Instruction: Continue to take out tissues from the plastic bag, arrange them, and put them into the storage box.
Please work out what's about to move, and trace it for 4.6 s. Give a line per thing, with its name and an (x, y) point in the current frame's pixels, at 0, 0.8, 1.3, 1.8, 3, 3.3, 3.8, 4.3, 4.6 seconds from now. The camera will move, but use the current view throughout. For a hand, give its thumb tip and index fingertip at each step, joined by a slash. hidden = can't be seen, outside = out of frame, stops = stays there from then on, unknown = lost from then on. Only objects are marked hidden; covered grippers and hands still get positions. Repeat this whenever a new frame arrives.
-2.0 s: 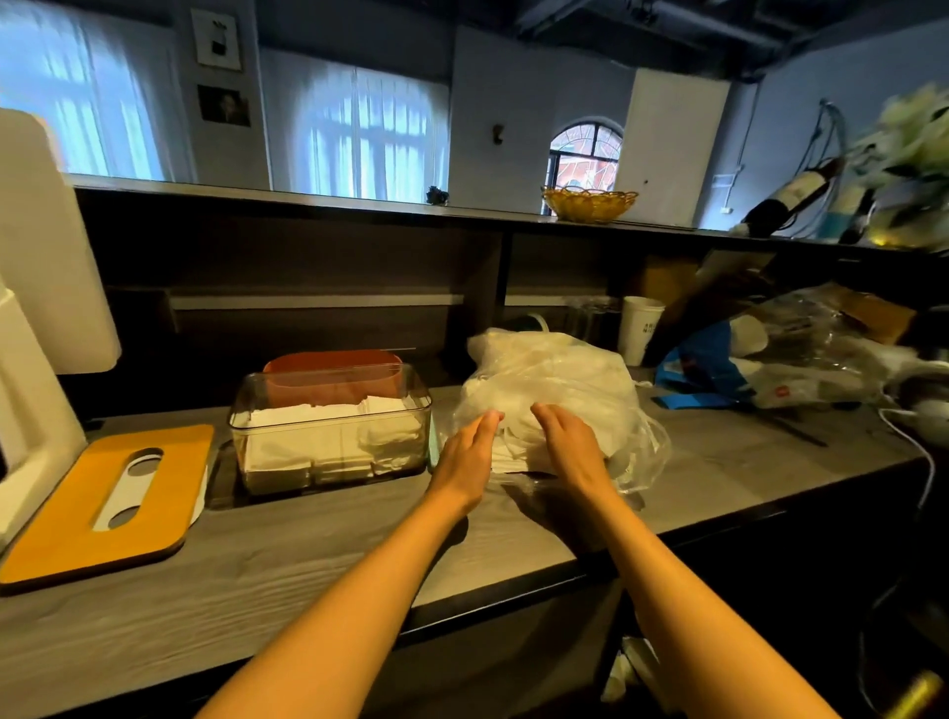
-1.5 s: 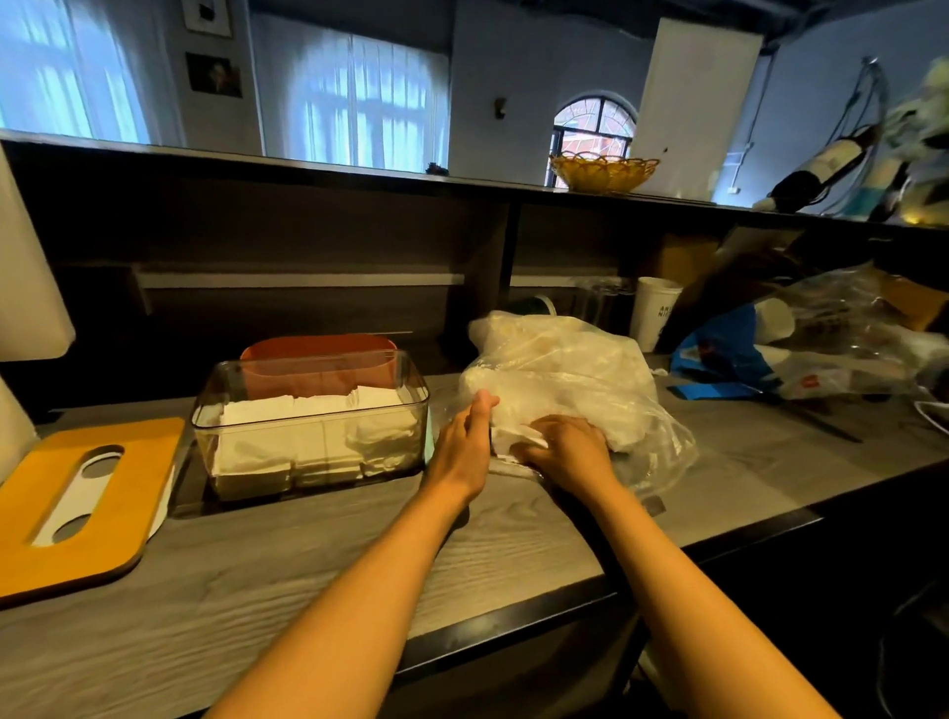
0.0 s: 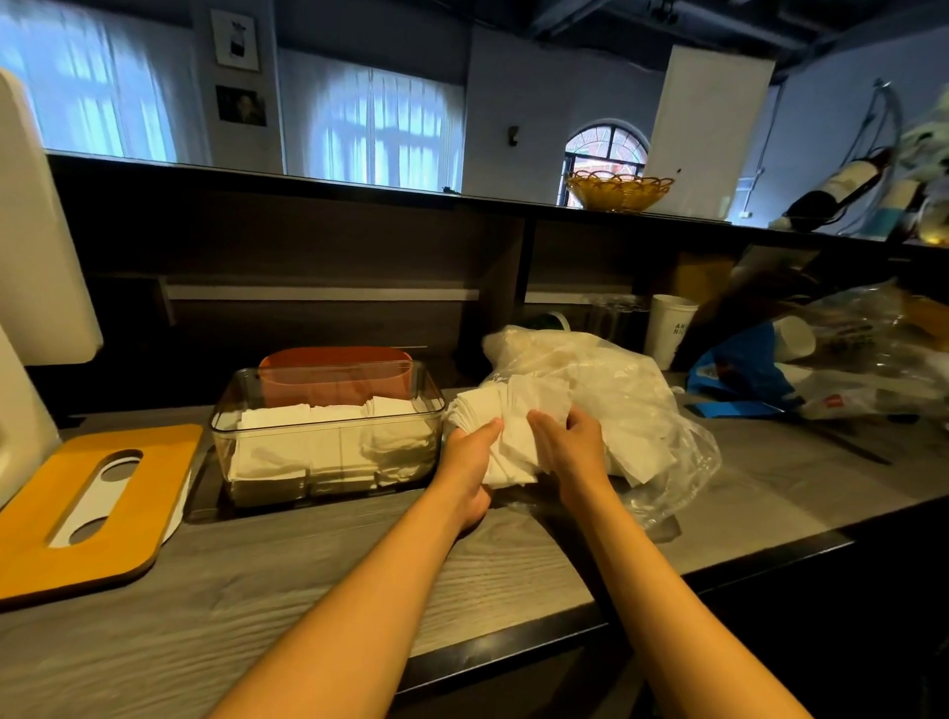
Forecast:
left hand: (501, 424)/(505, 413) (512, 429)/(523, 419) (486, 411)/(509, 404) (480, 411)/(508, 411) (497, 419)/(516, 416) (505, 427)/(520, 423) (523, 419)/(529, 412) (500, 425)/(517, 416) (524, 429)/(518, 410)
right hand: (532, 408)/(530, 409) (590, 388)/(587, 383) (518, 409)/(524, 404) (570, 386)/(579, 376) (549, 409)/(544, 407) (576, 388)/(578, 382) (572, 396)/(571, 387) (588, 387)/(590, 384) (540, 409)/(539, 407)

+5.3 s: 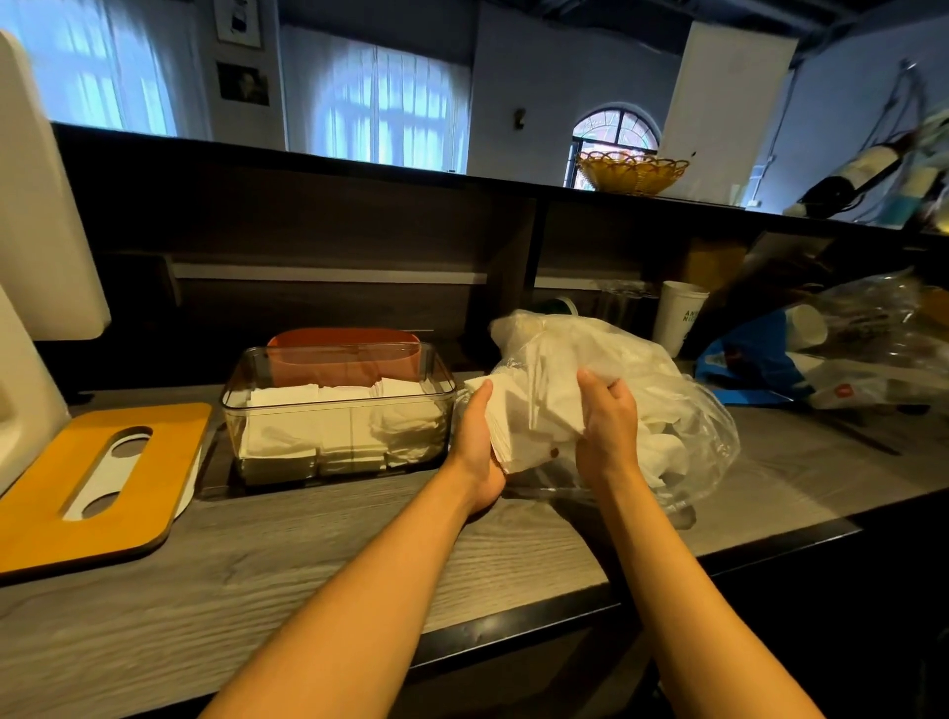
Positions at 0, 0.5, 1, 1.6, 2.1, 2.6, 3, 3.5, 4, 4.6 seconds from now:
stack of white tissues: (522, 415) (524, 416) (540, 404) (541, 413) (549, 402) (485, 459) (348, 500) (332, 500) (324, 507) (334, 517)
left hand: (489, 382)/(523, 384) (534, 423)/(534, 404) (528, 399)/(535, 379) (538, 396)/(543, 391) (554, 419)/(552, 408) (473, 457)/(475, 437) (334, 489)/(330, 458) (293, 442)/(310, 456) (282, 450)/(296, 455) (295, 458)/(303, 458)
right hand: (576, 373)/(578, 380) (545, 383)/(529, 385) (547, 380)/(541, 374) (555, 390)/(546, 371) (563, 382)/(572, 361) (505, 443)/(511, 398) (382, 503)/(378, 466) (360, 438)/(357, 445) (358, 446)/(350, 484) (373, 459)/(370, 467)

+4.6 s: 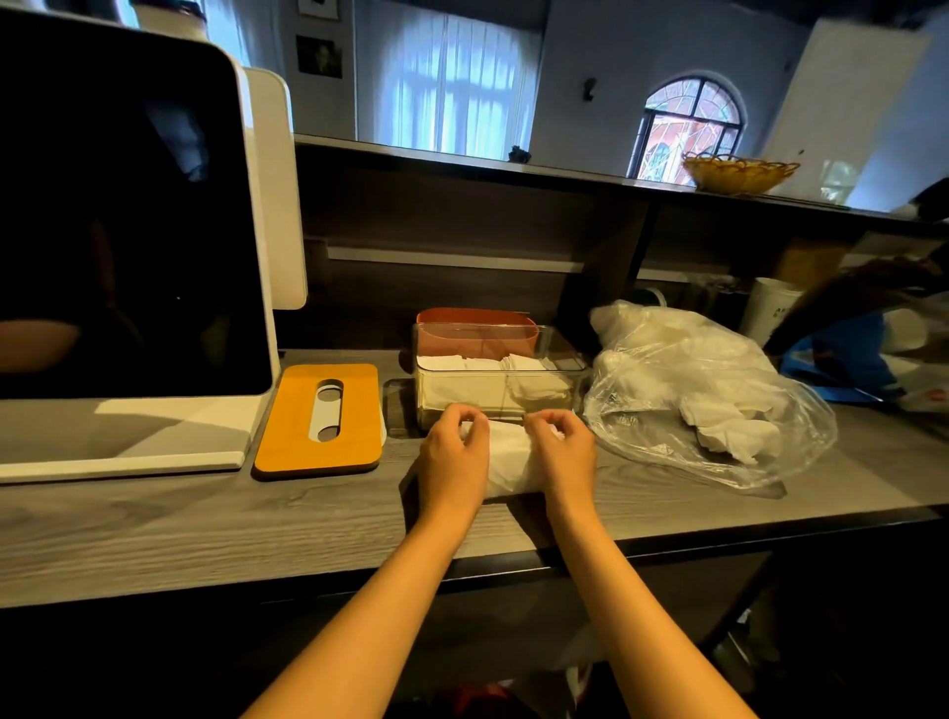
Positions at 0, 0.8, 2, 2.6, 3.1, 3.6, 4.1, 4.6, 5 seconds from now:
stack of white tissues: (507, 457) (493, 431) (446, 349) (444, 355) stops
clear plastic bag of tissues: (698, 394) (698, 394) (698, 394) (698, 394) (698, 394) (698, 394) (698, 394) (689, 384) (681, 384)
left hand: (479, 411)/(484, 412) (474, 405)/(461, 391) (397, 335)/(412, 332) (392, 339)/(414, 333) (396, 332)/(417, 325) (564, 362)/(583, 360) (687, 382)/(704, 395) (673, 363)/(664, 363) (638, 349)/(626, 345)
right hand: (527, 418)/(525, 423) (506, 410)/(497, 403) (442, 341)/(464, 341) (449, 314)/(464, 330) (439, 289)/(433, 309) (623, 353)/(591, 358) (713, 395)/(715, 398) (676, 419)/(685, 415) (680, 364)/(673, 388)

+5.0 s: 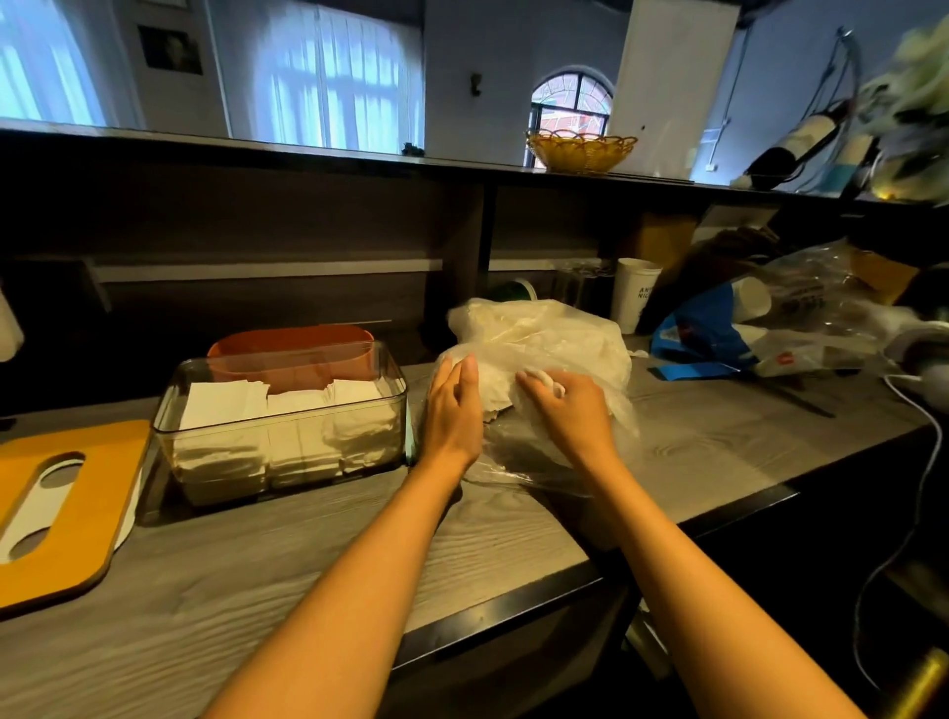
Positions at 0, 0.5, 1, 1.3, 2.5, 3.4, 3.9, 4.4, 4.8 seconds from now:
stack of white tissues: (498, 390) (481, 387) (488, 401) (500, 406) (447, 440) (454, 437) (454, 452) (468, 443) (469, 439)
left hand: (467, 359)/(468, 351) (434, 349)/(467, 357) (453, 355)/(473, 349) (464, 370)/(486, 364) (435, 432)/(448, 427) (410, 410)/(457, 420) (444, 449)/(455, 424) (459, 427)/(472, 421) (458, 432)/(451, 413)
right hand: (521, 368)/(520, 395) (464, 401)/(474, 386) (479, 394)/(482, 382) (522, 387)/(521, 399) (485, 389)/(480, 404) (466, 365)/(465, 362) (506, 366)/(502, 376) (475, 379)/(467, 398) (478, 363)/(481, 381)

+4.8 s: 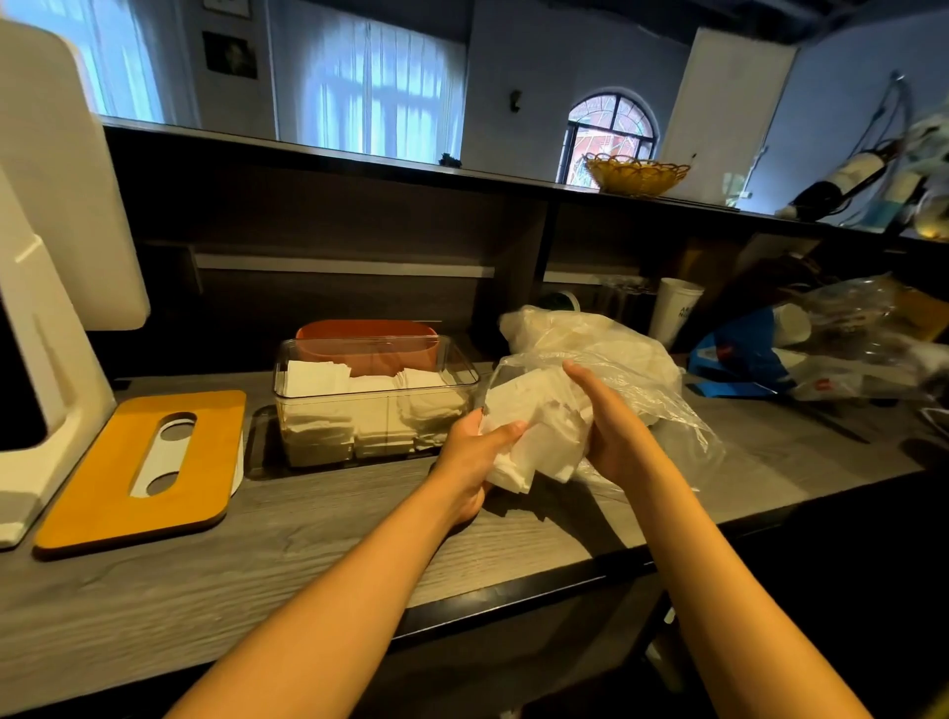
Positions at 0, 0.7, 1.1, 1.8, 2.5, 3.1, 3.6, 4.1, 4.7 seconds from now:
left hand: (522, 423)/(514, 406) (492, 397)/(530, 408) (517, 427)/(525, 422) (521, 417)/(527, 415) (515, 425)/(515, 414) (509, 410)/(527, 412) (481, 400)/(519, 406) (512, 428)/(510, 408) (510, 433)/(516, 416)
right hand: (552, 360)/(549, 377) (531, 416)/(540, 409) (551, 401)/(548, 413) (533, 417)/(528, 412) (540, 405)/(544, 407) (535, 400)/(534, 424) (558, 370)/(547, 390) (531, 422)/(547, 409) (564, 373)/(555, 375)

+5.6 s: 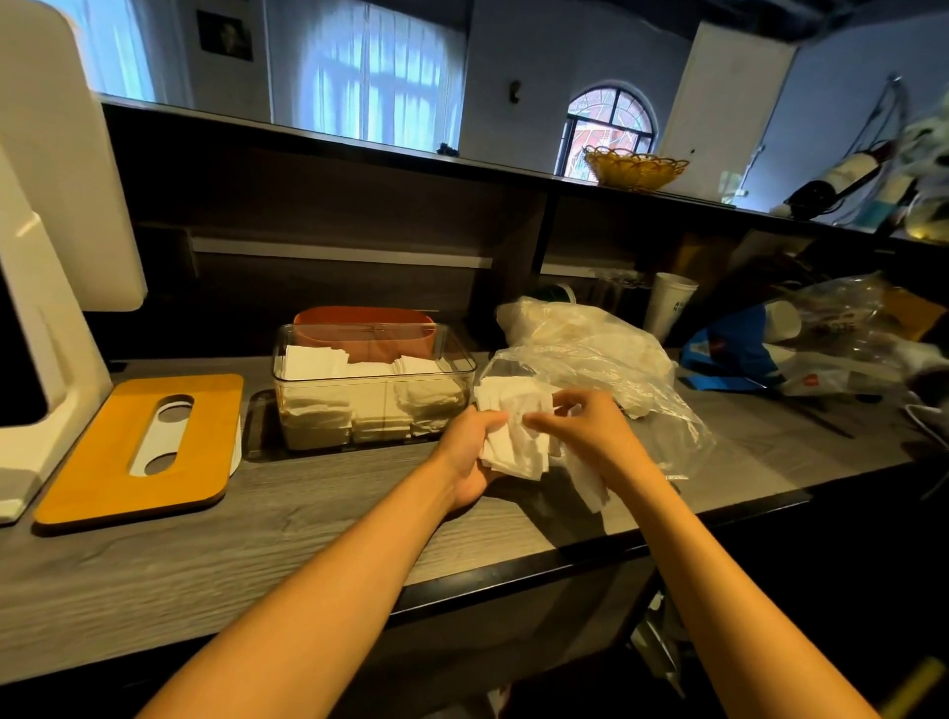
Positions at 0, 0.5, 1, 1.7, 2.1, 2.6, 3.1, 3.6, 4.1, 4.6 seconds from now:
left hand: (506, 417)/(515, 402) (509, 410)/(526, 409) (515, 417)/(518, 406) (493, 395)/(520, 401) (518, 428)/(513, 404) (533, 420)/(528, 403) (526, 428)/(516, 396) (511, 400)/(521, 398) (530, 413)/(519, 393) (524, 434)/(531, 408)
right hand: (522, 412)/(534, 413) (503, 426)/(502, 426) (527, 377)/(525, 382) (566, 352)/(559, 344) (573, 363)/(564, 363) (536, 360)/(526, 359) (535, 397)/(535, 407) (545, 404)/(536, 396) (546, 413)/(541, 408) (569, 396)/(546, 404)

